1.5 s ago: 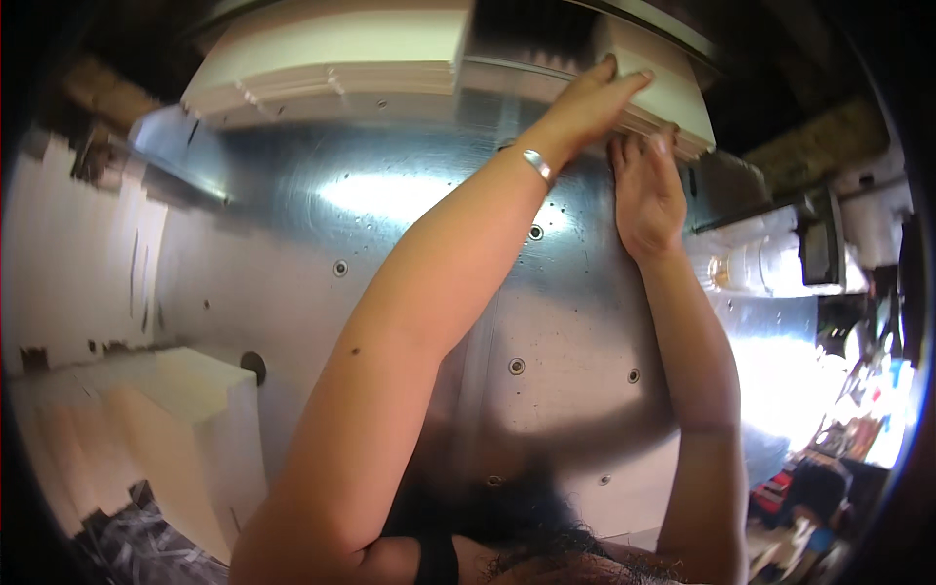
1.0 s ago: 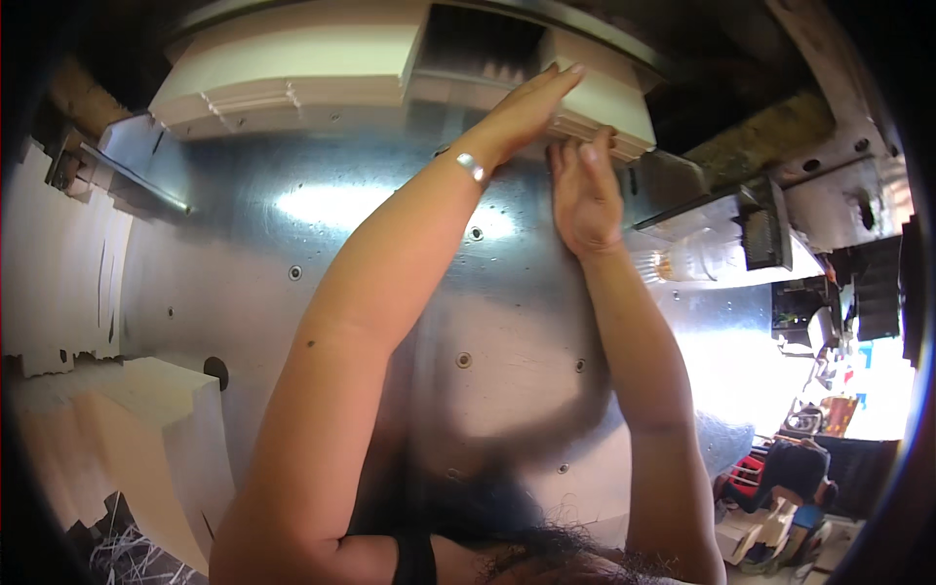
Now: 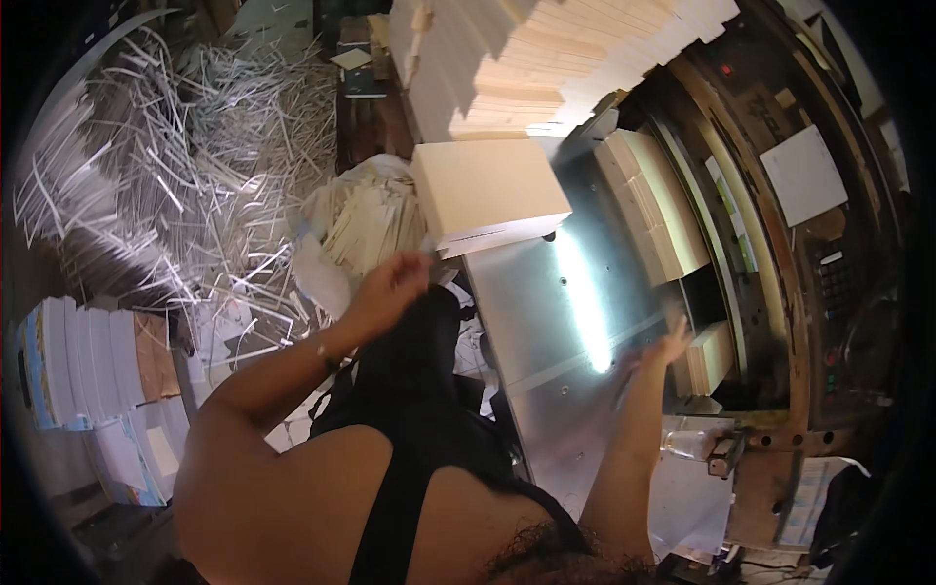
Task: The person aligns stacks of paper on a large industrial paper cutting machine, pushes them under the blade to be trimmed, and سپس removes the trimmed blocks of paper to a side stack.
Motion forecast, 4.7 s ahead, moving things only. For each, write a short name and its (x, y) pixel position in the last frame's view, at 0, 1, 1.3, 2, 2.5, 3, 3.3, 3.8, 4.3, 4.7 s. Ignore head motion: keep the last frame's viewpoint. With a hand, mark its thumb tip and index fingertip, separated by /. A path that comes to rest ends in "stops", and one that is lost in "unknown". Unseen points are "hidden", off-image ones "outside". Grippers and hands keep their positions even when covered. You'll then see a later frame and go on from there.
stack of cream paper sheets: (490, 190) (472, 201) (471, 264) (552, 371) (547, 363) (548, 361) (546, 363) (552, 369) (554, 372) (562, 382)
left hand: (423, 279)/(426, 263) (431, 207)/(429, 209) (416, 269)/(406, 256) (498, 349)/(520, 315) (490, 342)/(514, 307) (488, 341)/(510, 306) (484, 345)/(480, 330) (488, 368)/(482, 380) (475, 379)/(478, 339) (492, 384)/(532, 331)
right hand: (681, 319)/(683, 317) (556, 210)/(539, 215) (543, 293)/(538, 270) (561, 431)/(597, 409) (553, 429)/(589, 406) (560, 425)/(593, 405) (586, 403)/(603, 380) (599, 371)/(620, 347) (602, 366)/(634, 346) (509, 433)/(556, 400)

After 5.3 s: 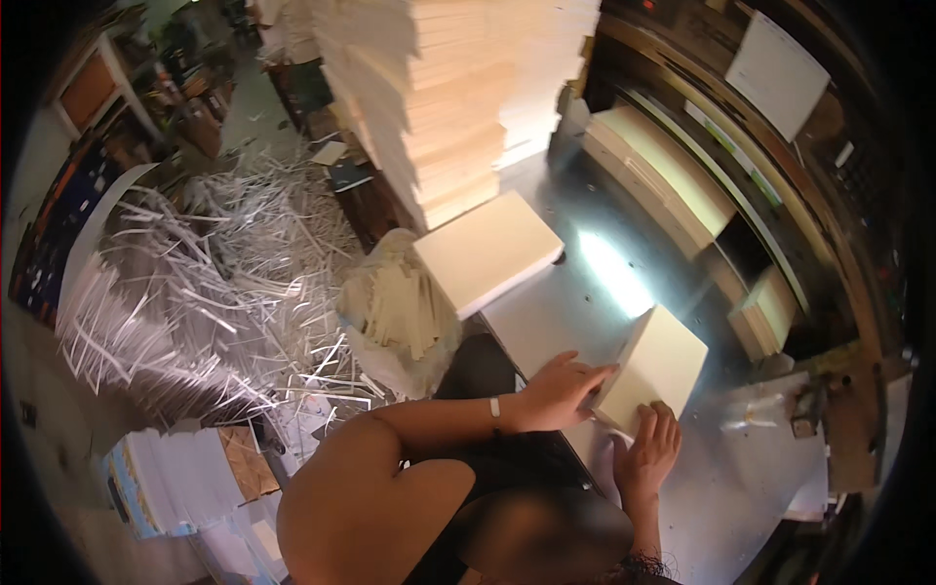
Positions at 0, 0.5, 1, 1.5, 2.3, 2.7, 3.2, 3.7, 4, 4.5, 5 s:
stack of cream paper sheets: (651, 371) (677, 317) (707, 285) (708, 294) (742, 275) (748, 273) (747, 263) (741, 270) stops
left hand: (588, 418)/(617, 366) (587, 411)/(602, 359) (588, 411)/(602, 377) (589, 413)/(602, 383) (588, 413)/(599, 385) (591, 413)/(600, 390) (587, 419)/(596, 401) (589, 413)/(598, 384) (578, 407)/(589, 383) (583, 406)/(595, 380) (503, 420)/(507, 407)
right hand: (623, 431)/(643, 408) (657, 369)/(673, 346) (695, 334)/(711, 312) (691, 345)/(708, 321) (719, 296)/(736, 278) (734, 282)/(749, 264) (736, 287)/(754, 266) (716, 254)/(752, 276) (714, 245)/(725, 280) (727, 254)/(729, 275) (646, 374)/(682, 348)

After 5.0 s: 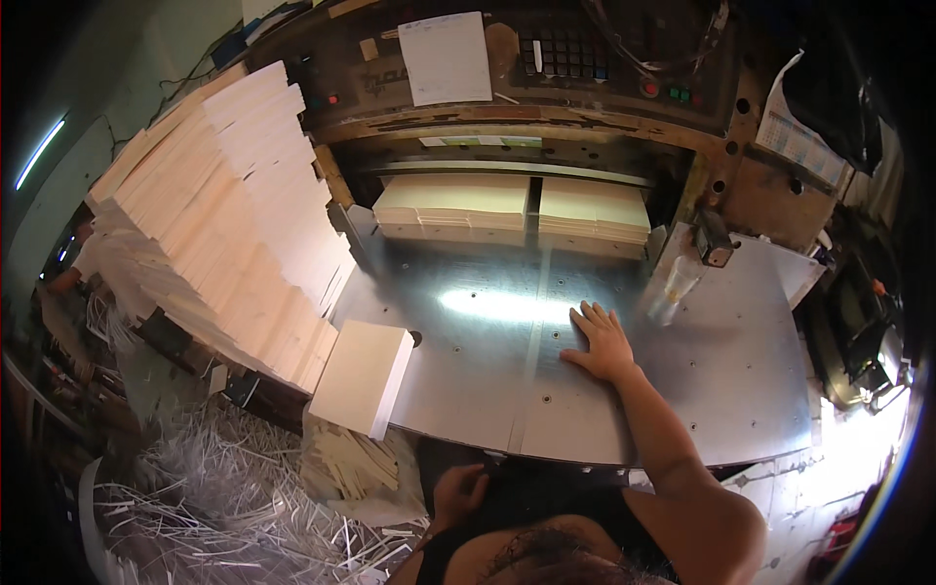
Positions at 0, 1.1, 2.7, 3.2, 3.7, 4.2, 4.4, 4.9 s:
left hand: (485, 478)/(479, 467) (427, 426)/(449, 420) (498, 440)/(479, 422) (482, 439)/(459, 422) (473, 440)/(452, 424) (453, 434)/(448, 423) (450, 433)/(448, 423) (447, 429)/(451, 439)
right hand: (561, 355)/(574, 311) (520, 373)/(551, 328) (614, 370)/(626, 337) unknown

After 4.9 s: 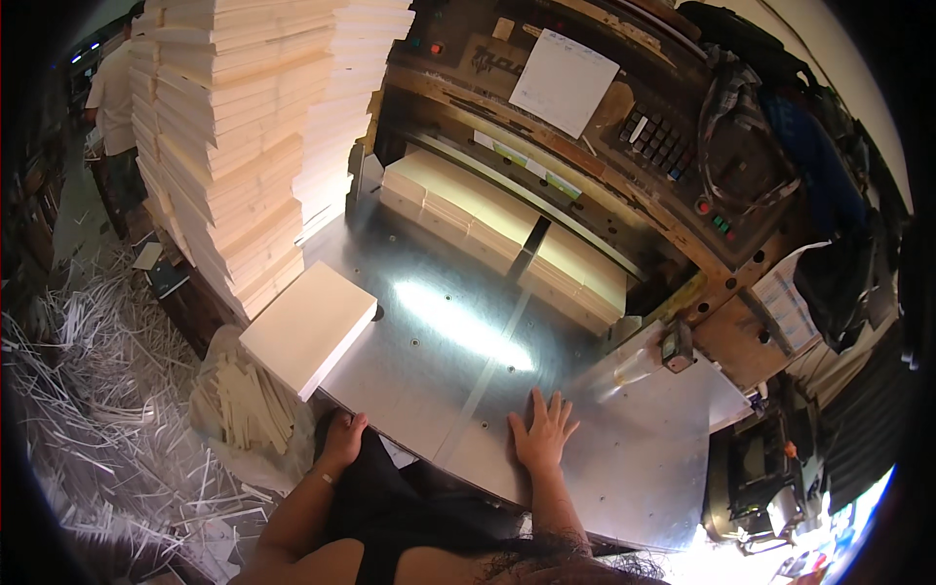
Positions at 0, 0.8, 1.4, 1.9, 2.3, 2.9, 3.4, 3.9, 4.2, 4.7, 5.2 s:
left hand: (363, 414)/(359, 425) (361, 413)/(356, 429) (363, 414)/(358, 429) (362, 414)/(358, 428) (363, 415)/(362, 427) (425, 434)/(404, 417) (425, 431)/(430, 427) (431, 447)/(432, 430) (423, 448)/(422, 434) (404, 460)/(406, 463) (425, 207)/(413, 210)

